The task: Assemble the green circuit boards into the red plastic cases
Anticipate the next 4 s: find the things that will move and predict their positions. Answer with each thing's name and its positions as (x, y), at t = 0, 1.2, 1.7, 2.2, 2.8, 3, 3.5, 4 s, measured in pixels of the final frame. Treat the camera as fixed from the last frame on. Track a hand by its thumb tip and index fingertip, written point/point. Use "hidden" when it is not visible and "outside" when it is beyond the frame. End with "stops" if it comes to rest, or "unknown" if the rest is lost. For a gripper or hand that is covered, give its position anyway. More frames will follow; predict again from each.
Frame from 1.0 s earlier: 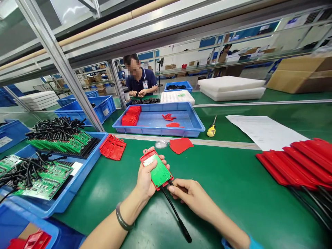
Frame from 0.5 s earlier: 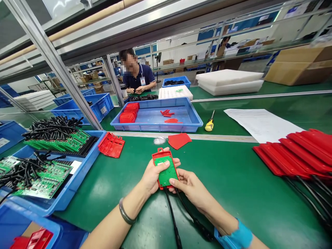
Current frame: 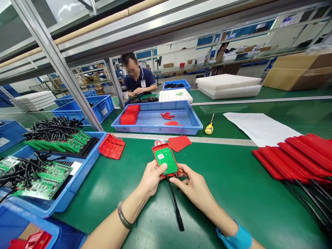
red plastic case: (165, 160) (169, 164) (162, 160) (165, 162) (161, 162) (164, 164) (173, 173) (173, 174)
flat red plastic lid: (178, 144) (178, 144) (178, 144) (178, 144) (176, 143) (178, 144) (174, 172) (174, 173)
left hand: (169, 163)/(172, 161) (175, 168)/(175, 165) (167, 164)/(167, 163) (171, 165)/(170, 164) (166, 164)/(167, 162) (169, 167)/(170, 165) (162, 160)/(174, 162) (170, 164)/(177, 167)
right hand: (170, 177)/(173, 165) (173, 174)/(166, 168) (169, 192)/(169, 190) (161, 191)/(162, 197) (172, 147)/(180, 137) (177, 154)/(183, 138) (176, 196)/(170, 163) (175, 196)/(169, 166)

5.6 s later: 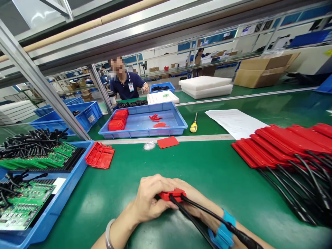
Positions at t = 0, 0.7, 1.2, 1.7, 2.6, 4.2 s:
red plastic case: (172, 196) (163, 184) (158, 184) (156, 187) (156, 173) (222, 153)
flat red plastic lid: (172, 193) (161, 183) (156, 185) (155, 187) (156, 172) (223, 152)
left hand: (177, 202)/(177, 193) (175, 186)/(169, 188) (163, 177)/(161, 181) (160, 175)/(156, 180) (161, 186)/(171, 191) (157, 166)/(161, 164)

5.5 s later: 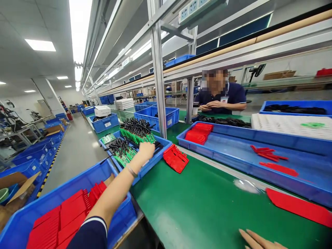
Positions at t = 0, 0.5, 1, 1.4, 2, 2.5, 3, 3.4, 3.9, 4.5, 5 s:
green circuit board with cables: hidden hidden (154, 132) (284, 245) outside outside (257, 220) (254, 217) (245, 219) (248, 219) (243, 217)
green circuit board with cables: hidden hidden (141, 126) (239, 212) (245, 226) (246, 228) (228, 205) (227, 204) (224, 203) (226, 204) (223, 202)
left hand: (158, 153)/(156, 148) (137, 154)/(138, 150) (140, 129)/(142, 128) (239, 209)/(247, 212) (268, 233)/(267, 241) (268, 237)/(263, 246) (243, 205)/(240, 212) (241, 204)/(240, 209) (239, 204)/(237, 208) (239, 204)/(236, 209) (237, 201)/(234, 206)

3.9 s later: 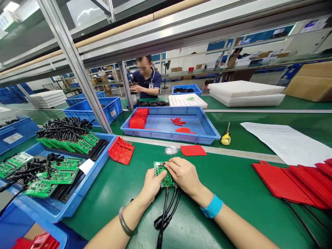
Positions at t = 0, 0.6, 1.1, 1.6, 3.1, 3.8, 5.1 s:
green circuit board with cables: (173, 178) (175, 178) (172, 178) (171, 167) (203, 171) (183, 170) (184, 177)
green circuit board with cables: (161, 174) (162, 174) (160, 174) (157, 168) (130, 169) (130, 169) (128, 178)
red plastic case: hidden hidden (125, 153) (125, 153) (129, 143) (174, 174) (184, 178)
left hand: (169, 170)/(168, 173) (168, 170)/(168, 174) (167, 169)/(167, 172) (163, 164)/(165, 164) (136, 148)/(129, 135) (177, 174)/(169, 152) (112, 191)/(120, 176)
right hand: (166, 164)/(165, 166) (167, 162)/(166, 165) (166, 162)/(166, 166) (172, 146)/(174, 148) (218, 171)/(201, 182) (189, 187)/(186, 166) (190, 195)/(185, 173)

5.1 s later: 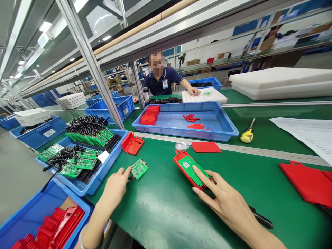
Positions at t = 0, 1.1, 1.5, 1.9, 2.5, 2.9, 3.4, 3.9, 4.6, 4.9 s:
green circuit board with cables: (192, 171) (192, 177) (187, 179) (186, 182) (182, 176) (174, 170) (175, 171) (173, 171) (172, 169) (175, 172)
green circuit board with cables: (139, 169) (129, 161) stops
red plastic case: (190, 170) (192, 174) (187, 176) (186, 178) (182, 174) (174, 168) (175, 170) (173, 169) (172, 167) (176, 170)
left hand: (125, 178)/(131, 167) (195, 170)/(193, 165) (190, 167)/(193, 160) (188, 165)/(186, 162) (183, 171)/(186, 161) (176, 169)/(173, 155) (174, 166)/(174, 156) (170, 164)/(170, 156) (171, 163)/(172, 155) (173, 162)/(176, 157)
right hand: (197, 187)/(194, 167) (198, 180)/(197, 191) (194, 181)/(193, 193) (192, 186)/(196, 201) (192, 184)/(194, 191) (189, 190)/(187, 189) (190, 189)/(188, 197) (184, 186)/(182, 199) (193, 194)/(186, 186) (195, 185)/(191, 188)

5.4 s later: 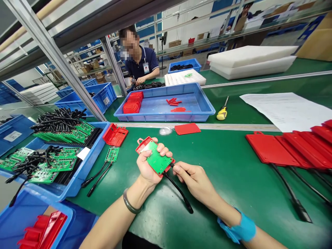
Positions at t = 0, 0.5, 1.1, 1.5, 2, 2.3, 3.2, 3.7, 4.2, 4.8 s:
green circuit board with cables: (157, 158) (167, 165) (175, 152) (172, 151) (181, 148) (187, 147) (184, 149) (178, 150) (190, 161) (181, 156)
red plastic case: (155, 157) (166, 163) (174, 150) (171, 149) (181, 147) (187, 146) (185, 147) (178, 149) (190, 159) (181, 155)
left hand: (154, 151)/(156, 142) (168, 160)/(176, 148) (182, 160)/(180, 158) (177, 156)/(177, 153) (181, 158)/(181, 153) (184, 163)/(179, 158) (180, 159)/(177, 160) (183, 160)/(183, 154) unknown
right hand: (172, 166)/(176, 179) (171, 169)/(168, 166) (179, 161)/(178, 160) (177, 167)/(175, 157) (181, 159)/(181, 155) (186, 156)/(184, 153) (182, 159)/(181, 156) (185, 156)/(178, 159) (184, 158)/(182, 152) (185, 156)/(178, 153)

